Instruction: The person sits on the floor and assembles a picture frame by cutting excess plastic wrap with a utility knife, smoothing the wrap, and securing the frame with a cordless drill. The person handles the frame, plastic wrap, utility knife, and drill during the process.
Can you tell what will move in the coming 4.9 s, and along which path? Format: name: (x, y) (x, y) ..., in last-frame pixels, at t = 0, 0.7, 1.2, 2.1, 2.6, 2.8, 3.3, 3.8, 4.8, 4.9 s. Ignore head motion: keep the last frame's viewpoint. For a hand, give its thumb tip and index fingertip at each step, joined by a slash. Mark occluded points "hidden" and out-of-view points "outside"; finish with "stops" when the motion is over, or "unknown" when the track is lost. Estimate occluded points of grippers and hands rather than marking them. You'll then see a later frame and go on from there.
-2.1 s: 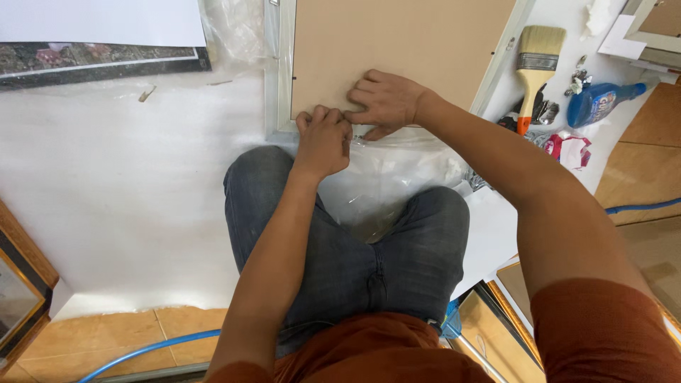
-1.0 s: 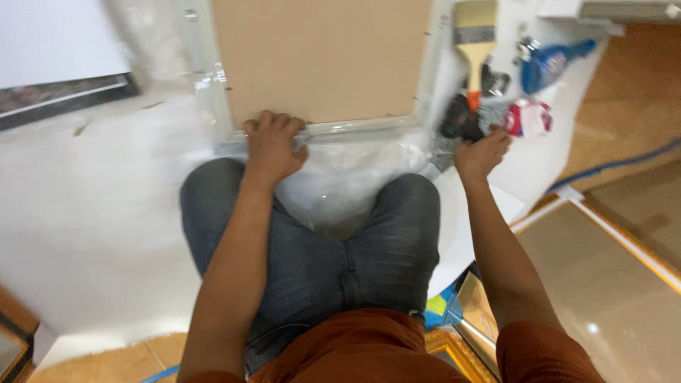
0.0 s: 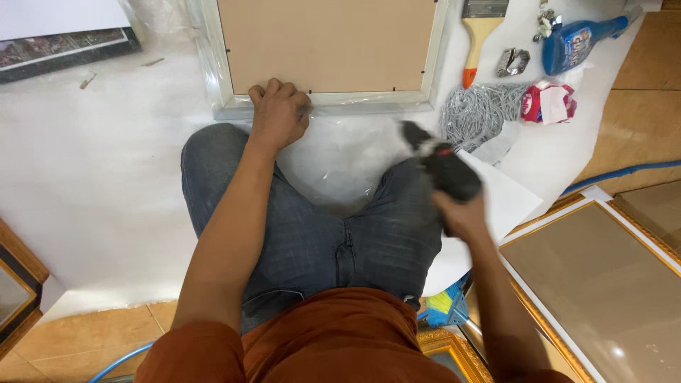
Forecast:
black cordless drill: (445, 170) (351, 95) (350, 98) (346, 97) (351, 98) (350, 98) (352, 101) (348, 111) (342, 115) (343, 116)
right hand: (436, 194)/(440, 179) (368, 117)/(373, 101) (367, 120)/(373, 104) (369, 119)/(376, 104) (373, 121)/(378, 102) (373, 119)/(378, 100) (375, 123)/(379, 103) (373, 124)/(362, 102) (367, 129)/(364, 113) (368, 131)/(367, 117)

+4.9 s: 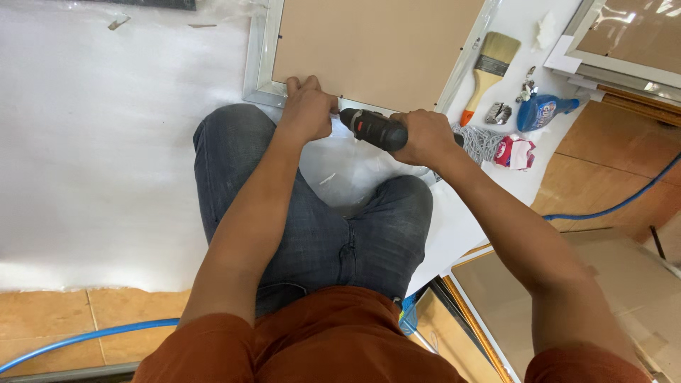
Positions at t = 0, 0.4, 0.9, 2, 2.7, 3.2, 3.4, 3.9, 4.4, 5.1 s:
black cordless drill: (380, 130) (381, 131) (408, 141) (448, 206) (451, 197) (450, 188) (451, 176) outside outside outside
left hand: (323, 117)/(337, 112) (329, 114)/(334, 109) (330, 108)/(333, 106) (436, 117)/(436, 110) (452, 64)/(454, 49) outside outside outside outside outside
right hand: (394, 148)/(394, 135) (394, 147)/(393, 133) (403, 166)/(409, 154) (433, 214)/(425, 199) (433, 208)/(423, 194) (435, 205)/(424, 191) (433, 186)/(419, 174) outside outside outside

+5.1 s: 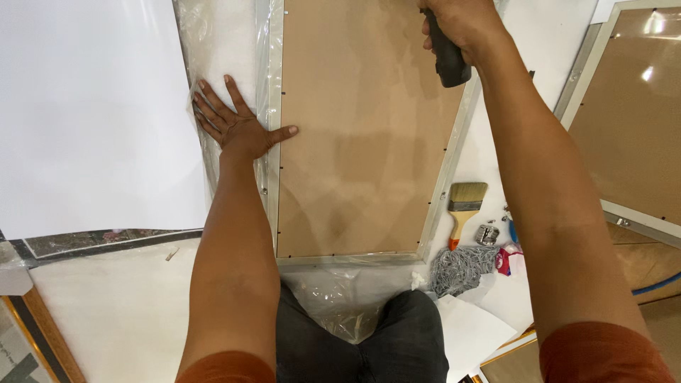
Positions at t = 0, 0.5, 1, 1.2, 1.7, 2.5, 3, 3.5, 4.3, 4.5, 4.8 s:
black cordless drill: (445, 40) (449, 35) outside outside (475, 13) (509, 130) stops
right hand: outside/(426, 11) outside/(432, 5) outside outside (414, 10)/outside (503, 161)/(526, 132) (392, 72)/(405, 38) (355, 18)/outside (372, 7)/outside (369, 6)/outside outside

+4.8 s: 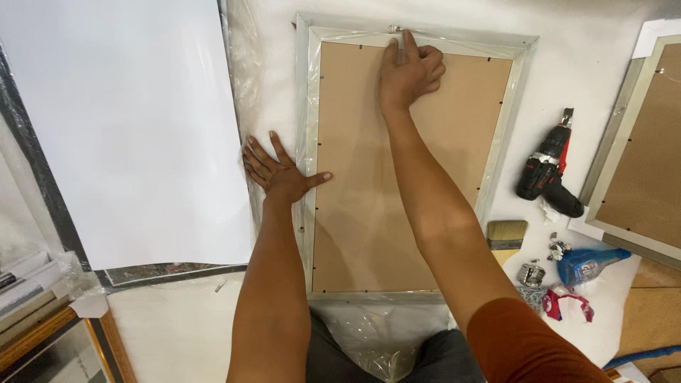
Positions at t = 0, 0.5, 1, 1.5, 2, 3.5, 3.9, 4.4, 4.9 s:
left hand: (333, 177)/(266, 134) (333, 177)/(266, 133) (332, 179)/(266, 135) (331, 178)/(265, 134) (331, 179)/(266, 134) (321, 178)/(265, 141) (298, 312)/(266, 296) (247, 362)/(213, 343) outside/(214, 361)
right hand: (392, 44)/(403, 34) (390, 34)/(402, 35) (389, 35)/(397, 37) (389, 35)/(397, 38) (390, 47)/(388, 53) (477, 322)/(483, 314) outside/(475, 377) outside outside/(430, 379)

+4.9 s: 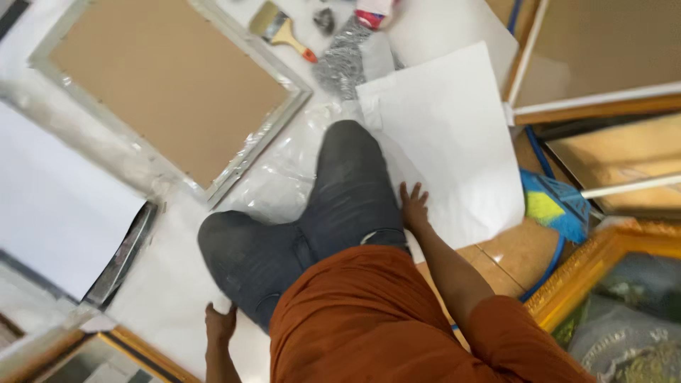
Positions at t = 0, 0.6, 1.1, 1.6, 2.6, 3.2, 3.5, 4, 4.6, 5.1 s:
red utility knife: outside outside outside outside (181, 116) (166, 172) (162, 174) (171, 178) (116, 131) (111, 128)
left hand: (238, 291)/(205, 293) (198, 198)/(185, 231) (174, 195)/(180, 253) (169, 184)/(181, 244) (169, 189)/(179, 250) (162, 184)/(171, 246) stops
right hand: (400, 207)/(404, 180) (409, 145)/(412, 149) outside outside (193, 120)/(214, 127) (192, 170)/(179, 165) (187, 167)/(176, 165) (181, 171)/(183, 171) (129, 122)/(124, 120) (119, 120)/(120, 122)

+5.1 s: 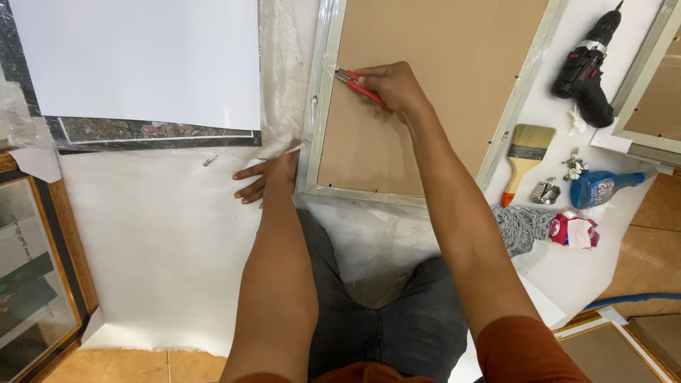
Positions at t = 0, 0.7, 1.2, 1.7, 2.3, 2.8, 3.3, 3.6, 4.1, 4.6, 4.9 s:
red utility knife: (360, 87) (375, 38) outside outside (397, 43) (396, 30) outside outside outside outside outside
left hand: (297, 135)/(233, 181) (286, 139)/(231, 187) (291, 132)/(235, 181) (298, 136)/(235, 182) (332, 157)/(300, 171) outside outside outside stops
right hand: (364, 82)/(356, 77) (370, 50)/(373, 27) outside outside (380, 55)/(413, 19) (378, 48)/(411, 9) outside outside outside outside outside

